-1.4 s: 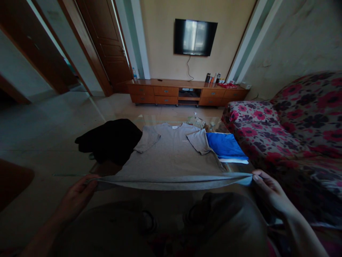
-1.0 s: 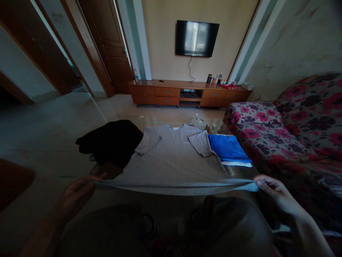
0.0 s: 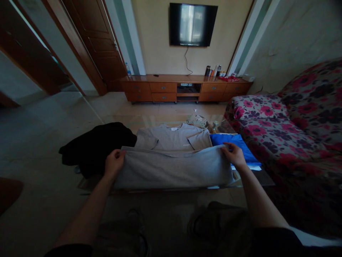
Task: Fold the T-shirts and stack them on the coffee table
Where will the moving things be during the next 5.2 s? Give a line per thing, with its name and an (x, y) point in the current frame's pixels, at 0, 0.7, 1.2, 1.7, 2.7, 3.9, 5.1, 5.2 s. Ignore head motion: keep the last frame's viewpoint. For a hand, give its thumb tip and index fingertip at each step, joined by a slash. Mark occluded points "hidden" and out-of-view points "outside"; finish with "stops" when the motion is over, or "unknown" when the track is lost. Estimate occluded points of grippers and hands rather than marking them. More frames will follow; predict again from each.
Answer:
left hand: (126, 152)/(125, 153) (154, 157)/(154, 159) (157, 153)/(159, 150) (155, 147)/(157, 145) (128, 150)/(127, 149) (164, 153)/(164, 146) (156, 169)/(156, 158) (155, 170)/(154, 159)
right hand: (222, 149)/(224, 144) (196, 156)/(196, 156) (194, 152)/(191, 147) (194, 145)/(192, 144) (222, 149)/(224, 150) (189, 152)/(189, 144) (177, 173)/(179, 160) (181, 172)/(182, 160)

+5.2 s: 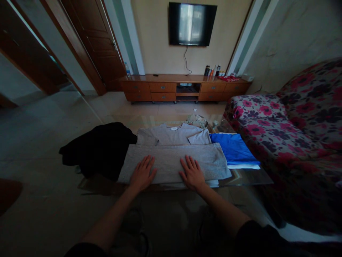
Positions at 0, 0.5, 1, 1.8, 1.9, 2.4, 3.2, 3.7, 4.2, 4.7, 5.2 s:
gray T-shirt: (174, 157) (173, 158) (172, 157) (172, 158) (170, 159) (167, 164) (167, 163) (166, 161) (167, 161) (166, 163) (166, 160)
black T-shirt: (99, 148) (99, 148) (96, 149) (90, 150) stops
left hand: (155, 170)/(154, 159) (135, 169)/(133, 158) unknown
right hand: (180, 172)/(182, 159) (200, 167)/(201, 156) (199, 166)/(200, 154) (194, 169)/(195, 158) (199, 168)/(200, 157) (201, 174)/(202, 162) (199, 161)/(203, 153) (193, 151)/(198, 144) (201, 139)/(204, 136) (198, 133)/(201, 133) (205, 142)/(207, 140)

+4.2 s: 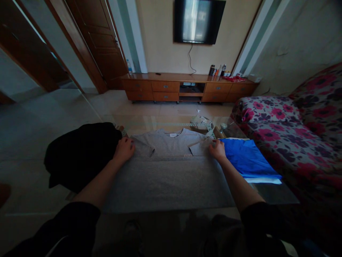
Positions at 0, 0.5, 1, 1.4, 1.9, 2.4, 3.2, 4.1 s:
gray T-shirt: (171, 170) (170, 172) (171, 172) (173, 183) stops
left hand: (134, 145)/(133, 142) (138, 138)/(136, 136) (126, 151)/(127, 148) (111, 186)/(119, 178) (139, 197)/(146, 191) (144, 207)/(147, 203) (119, 171)/(116, 172) (118, 176)/(112, 181)
right hand: (211, 145)/(213, 141) (207, 138)/(210, 137) (219, 151)/(220, 148) (234, 182)/(230, 173) (217, 189)/(211, 184) (208, 201)/(201, 197) (226, 167)/(229, 168) (226, 170)/(229, 174)

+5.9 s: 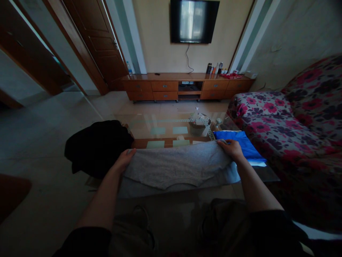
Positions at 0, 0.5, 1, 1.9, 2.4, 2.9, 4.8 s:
gray T-shirt: (177, 168) (178, 169) (179, 170) (177, 169) (175, 169) (170, 170) (185, 163)
right hand: (219, 142)/(223, 143) (214, 146)/(216, 138) (187, 164)/(188, 150) (198, 156)/(199, 146) (205, 153)/(209, 145) (204, 151)/(206, 145) (191, 146)/(191, 145)

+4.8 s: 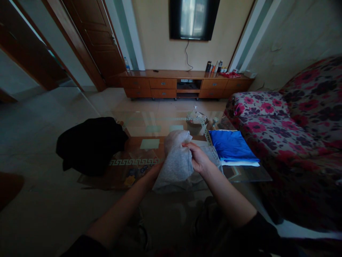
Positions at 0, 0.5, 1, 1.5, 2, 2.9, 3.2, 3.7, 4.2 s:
gray T-shirt: (176, 161) (178, 168) (179, 169) (179, 168) (180, 166) (173, 169) (173, 167) stops
left hand: (172, 159)/(175, 160) (159, 161)/(158, 165) (161, 162)/(159, 167) (160, 160)/(157, 166) (160, 153)/(159, 151) (163, 159)/(162, 149) (163, 160)/(161, 149) (168, 168)/(167, 156) (170, 175)/(169, 162)
right hand: (183, 145)/(183, 144) (193, 157)/(196, 152) (199, 163)/(200, 153) (200, 161)/(203, 153) (161, 196)/(158, 174) (186, 158)/(190, 147) (182, 159)/(188, 147) (175, 166)/(175, 153) (179, 163)/(182, 151)

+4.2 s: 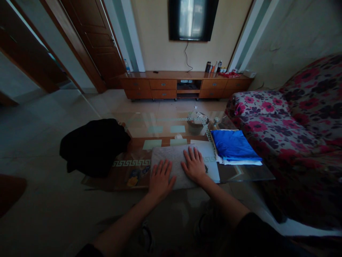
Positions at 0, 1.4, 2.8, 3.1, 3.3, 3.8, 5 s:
gray T-shirt: (175, 166) (186, 162) hidden (236, 142) (241, 145) stops
right hand: (183, 163)/(185, 151) (199, 149)/(195, 150) unknown

